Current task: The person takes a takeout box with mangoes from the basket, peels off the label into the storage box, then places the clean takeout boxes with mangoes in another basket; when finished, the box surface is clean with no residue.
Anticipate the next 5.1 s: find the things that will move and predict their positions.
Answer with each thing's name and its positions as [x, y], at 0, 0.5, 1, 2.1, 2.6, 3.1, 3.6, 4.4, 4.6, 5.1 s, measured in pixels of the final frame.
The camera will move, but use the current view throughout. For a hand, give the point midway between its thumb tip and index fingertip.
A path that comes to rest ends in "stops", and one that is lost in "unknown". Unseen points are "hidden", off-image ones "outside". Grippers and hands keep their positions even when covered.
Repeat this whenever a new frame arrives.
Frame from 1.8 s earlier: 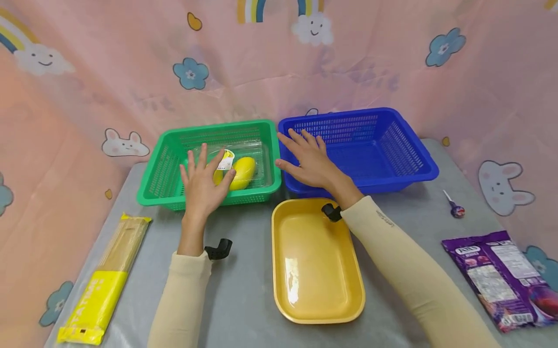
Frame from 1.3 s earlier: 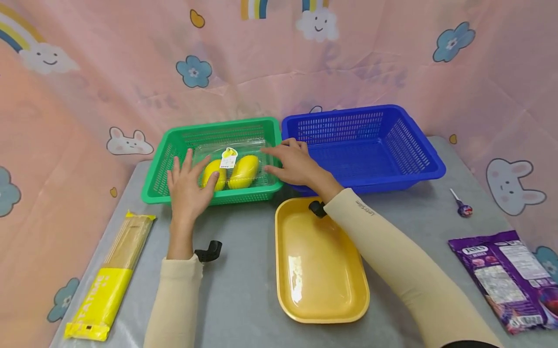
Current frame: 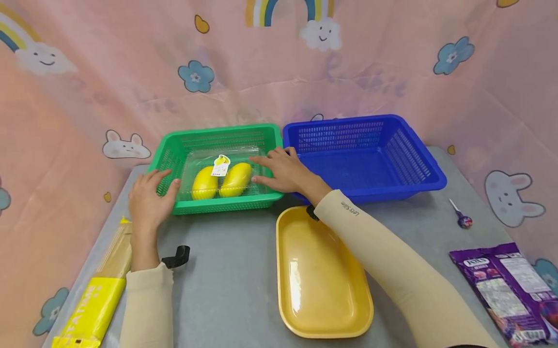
clear plastic takeout box with two mangoes: [222, 174] [219, 173] [218, 166] [234, 160] [239, 158] [256, 187] [256, 251] [236, 261] [237, 259] [228, 257]
small white and yellow label sticker: [221, 165] [219, 165] [214, 161] [224, 155] [229, 147] [233, 172] [227, 229] [217, 242] [219, 243] [215, 240]
right hand: [259, 169] [256, 167] [253, 160] [265, 154] [277, 152] [289, 180] [286, 230] [271, 246] [269, 247] [263, 251]

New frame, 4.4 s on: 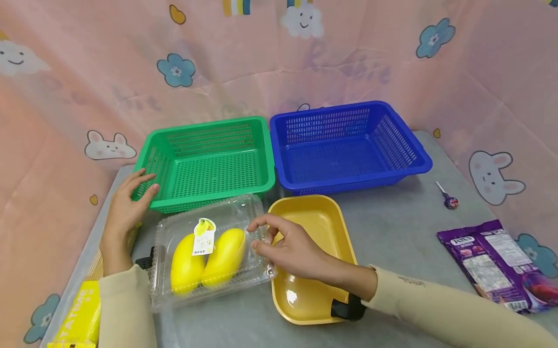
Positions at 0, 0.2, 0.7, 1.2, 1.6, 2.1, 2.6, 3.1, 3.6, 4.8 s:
right hand: [259, 239] [258, 239] [252, 244] [254, 239] [257, 240] [258, 243] [260, 234] [261, 226] [243, 219] [214, 225]

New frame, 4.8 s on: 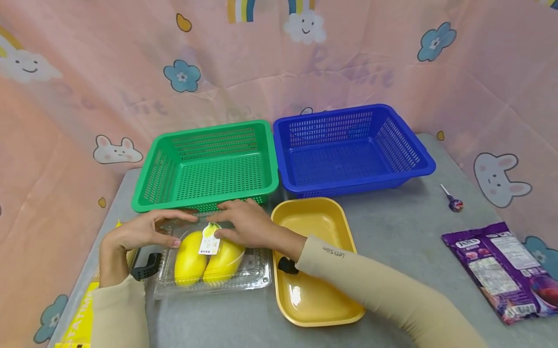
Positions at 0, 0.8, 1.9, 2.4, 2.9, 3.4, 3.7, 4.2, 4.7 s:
small white and yellow label sticker: [210, 241] [210, 242] [258, 195] [300, 156] [292, 222] [286, 255] stops
right hand: [219, 227] [220, 227] [264, 181] [309, 147] [296, 209] [295, 243] [298, 245] stops

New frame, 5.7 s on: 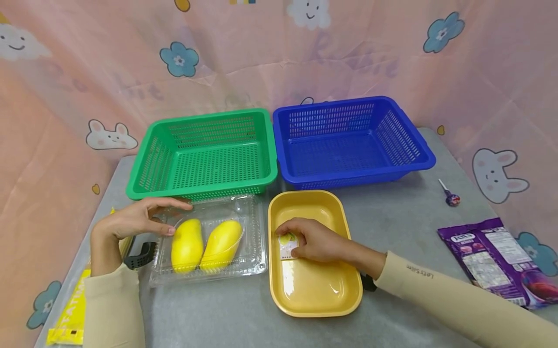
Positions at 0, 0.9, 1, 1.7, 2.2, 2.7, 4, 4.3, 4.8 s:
clear plastic takeout box with two mangoes: [210, 241] [210, 239] [210, 239] [211, 241] [209, 246] [204, 252] [205, 226] [216, 215] [253, 176]
left hand: [193, 220] [185, 219] [185, 219] [188, 216] [191, 218] [185, 220] [173, 196] [183, 184] [217, 149]
right hand: [293, 243] [323, 196] [341, 179] [414, 151] [422, 150] stops

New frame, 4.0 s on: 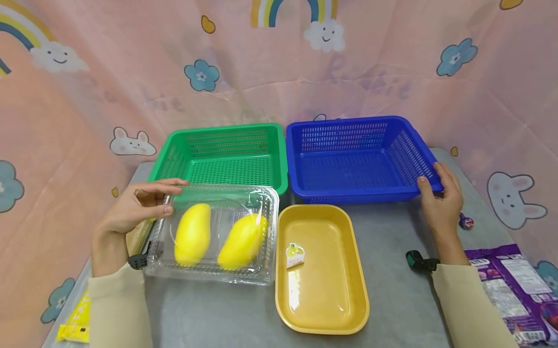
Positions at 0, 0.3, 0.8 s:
clear plastic takeout box with two mangoes: [215, 233] [227, 223] [264, 187]
left hand: [187, 202] [197, 191] [231, 159]

